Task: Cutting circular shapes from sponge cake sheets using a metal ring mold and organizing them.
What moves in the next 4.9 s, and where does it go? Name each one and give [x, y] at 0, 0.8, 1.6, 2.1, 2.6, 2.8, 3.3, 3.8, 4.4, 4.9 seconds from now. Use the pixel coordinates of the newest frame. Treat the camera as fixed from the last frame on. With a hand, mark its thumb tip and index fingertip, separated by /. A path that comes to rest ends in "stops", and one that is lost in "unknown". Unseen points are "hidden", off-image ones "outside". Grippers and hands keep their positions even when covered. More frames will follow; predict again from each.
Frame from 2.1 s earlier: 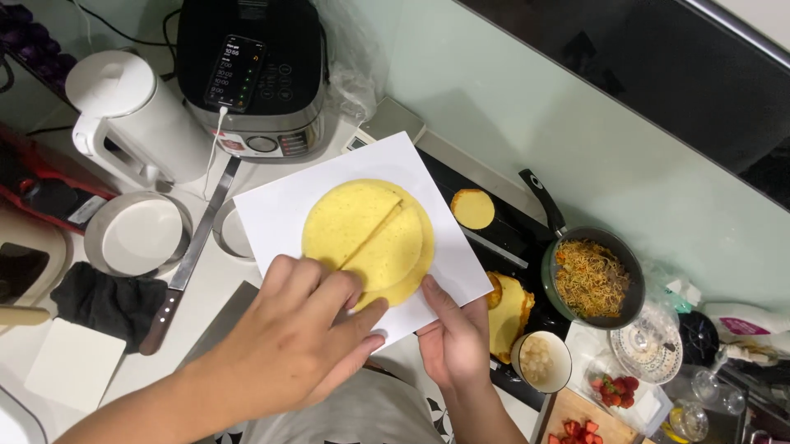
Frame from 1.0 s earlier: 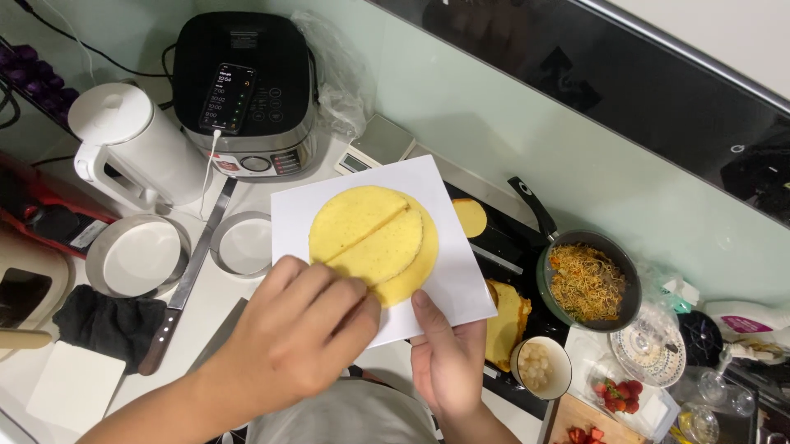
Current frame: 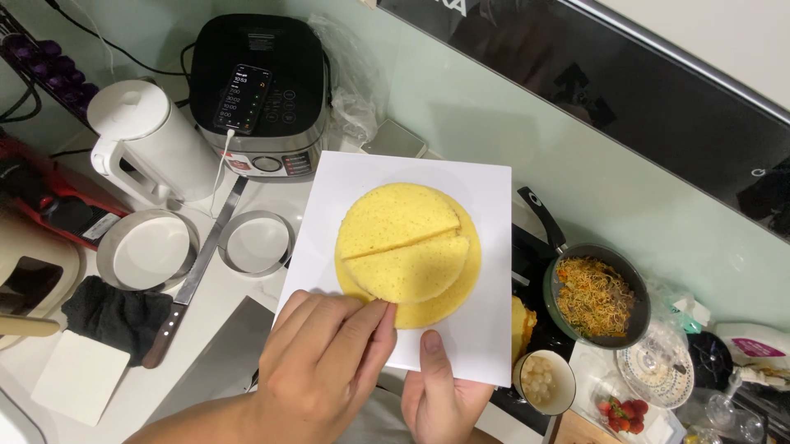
white cake board with stacked sponge rounds: [401, 261] [402, 262] [407, 265] [419, 250] [387, 260] [384, 279] [385, 302] [399, 323] [362, 359] [298, 340]
left hand: [390, 314]/[382, 297] [387, 322]/[376, 301] [388, 331]/[374, 314] [338, 356]/[324, 354] unknown
right hand: [428, 336]/[463, 286] [428, 339]/[475, 284] [428, 347]/[482, 290] [448, 330]/[491, 284] [454, 280]/[443, 263] [451, 281]/[438, 270] [446, 278]/[438, 268] [456, 284]/[448, 274] [387, 271]/[372, 260] [323, 264]/[315, 259]

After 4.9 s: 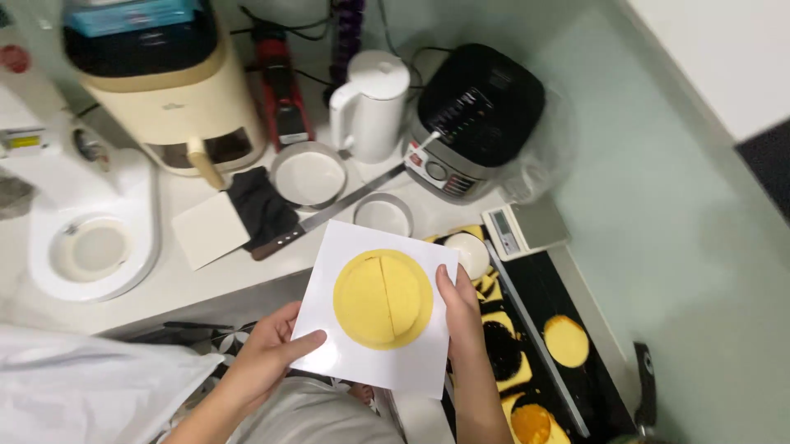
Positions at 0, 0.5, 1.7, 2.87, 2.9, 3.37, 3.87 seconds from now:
white cake board with stacked sponge rounds: [379, 305] [244, 268] [152, 228] stops
white plastic bag of flat cake boxes: [86, 388] [86, 388] outside outside outside outside outside
left hand: [322, 332]/[331, 306] [176, 318]/[180, 297] [54, 409]/[25, 395] outside outside [25, 432]/[17, 423] outside
right hand: [442, 267]/[434, 256] [231, 244]/[280, 191] outside [28, 342]/outside [27, 345]/outside [27, 345]/outside [18, 335]/outside

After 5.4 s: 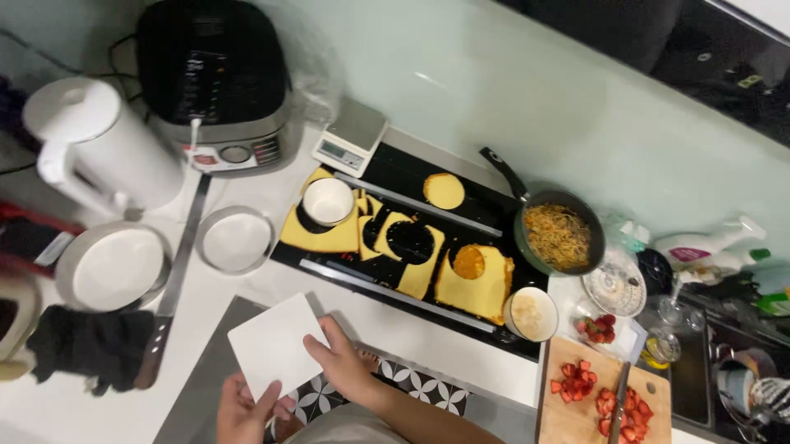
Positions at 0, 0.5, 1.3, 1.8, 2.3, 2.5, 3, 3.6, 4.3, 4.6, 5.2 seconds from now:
small white square card: [279, 345] [320, 231] [359, 122] stops
kitchen drawer: hidden hidden [343, 343] [328, 377] [332, 386] [333, 374] hidden hidden hidden hidden hidden
small metal ring mold: hidden hidden hidden [398, 415] [419, 418] [429, 419] [342, 315] [311, 233] [392, 291] [373, 264] [415, 264]
square sponge sheet with small hole: [474, 281] [474, 281] [474, 281] [474, 281] [474, 281] [474, 281] [474, 281] [447, 277] [441, 258] [447, 241] [452, 248]
sponge sheet scrap with large hole: [411, 250] [411, 250] [411, 250] [411, 250] [411, 250] [411, 250] [411, 250] [411, 250] [411, 250] [375, 190] [371, 175]
left hand: [266, 385]/[250, 375] [356, 164]/[334, 152] [292, 396]/[294, 377] outside/[295, 405] outside/[304, 426] [318, 421]/[312, 413] [332, 306]/[336, 297] [295, 223]/[308, 198] [387, 280]/[394, 273] [364, 257]/[367, 250] [417, 266]/[407, 262]

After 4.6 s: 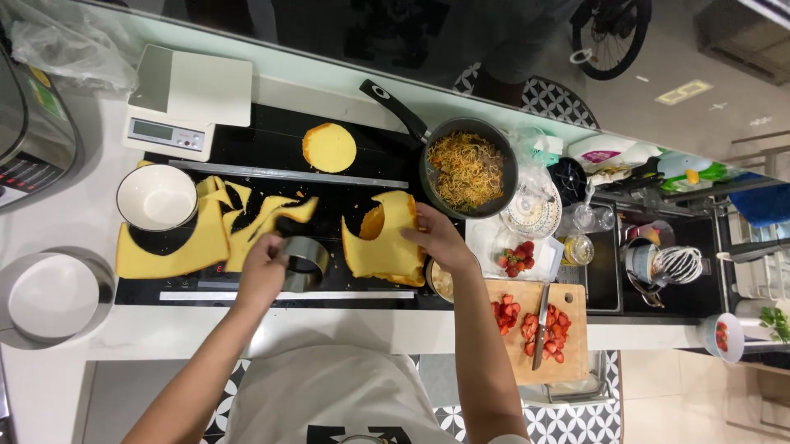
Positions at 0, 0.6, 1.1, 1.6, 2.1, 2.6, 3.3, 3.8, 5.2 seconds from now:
small metal ring mold: [301, 263] [352, 247] [359, 250] [290, 246] [260, 261] [263, 294] [328, 242] [334, 237] [228, 229]
square sponge sheet with small hole: [384, 241] [391, 239] [390, 239] [322, 243] [323, 236] [317, 227] stops
sponge sheet scrap with large hole: [265, 227] [248, 233] stops
left hand: [288, 258]/[289, 249] [355, 250]/[341, 247] [349, 247]/[344, 240] [284, 246]/[284, 234] [262, 253]/[269, 247] [272, 272]/[288, 260] [317, 228]/[317, 223] [319, 227]/[314, 223] [207, 237]/[205, 243]
right hand: [403, 232]/[400, 208] [413, 223]/[408, 206] [415, 221]/[409, 204] [353, 232]/[347, 212] [355, 227]/[359, 206] [368, 246]/[366, 215] [368, 260]/[373, 225] [364, 239]/[357, 230] [336, 238]/[352, 212]

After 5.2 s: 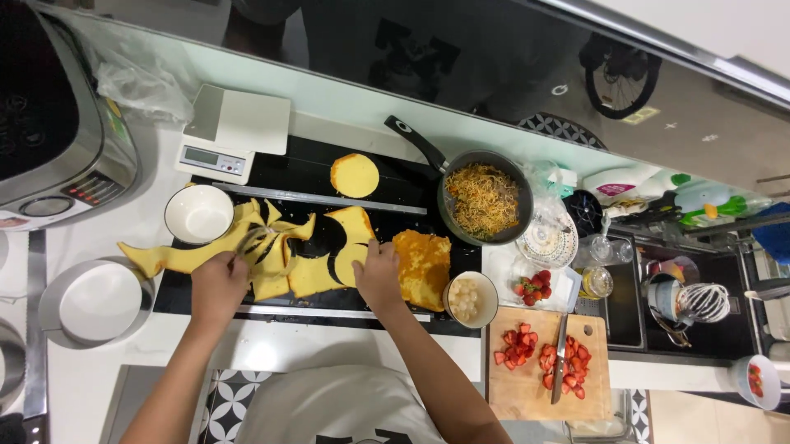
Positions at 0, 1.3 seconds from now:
small metal ring mold: [260, 252] [251, 281]
small round sponge cutout: [351, 264] [301, 186]
left hand: [242, 257]/[240, 263] [300, 180]/[296, 179]
right hand: [356, 265]/[372, 241] [363, 211]/[369, 206]

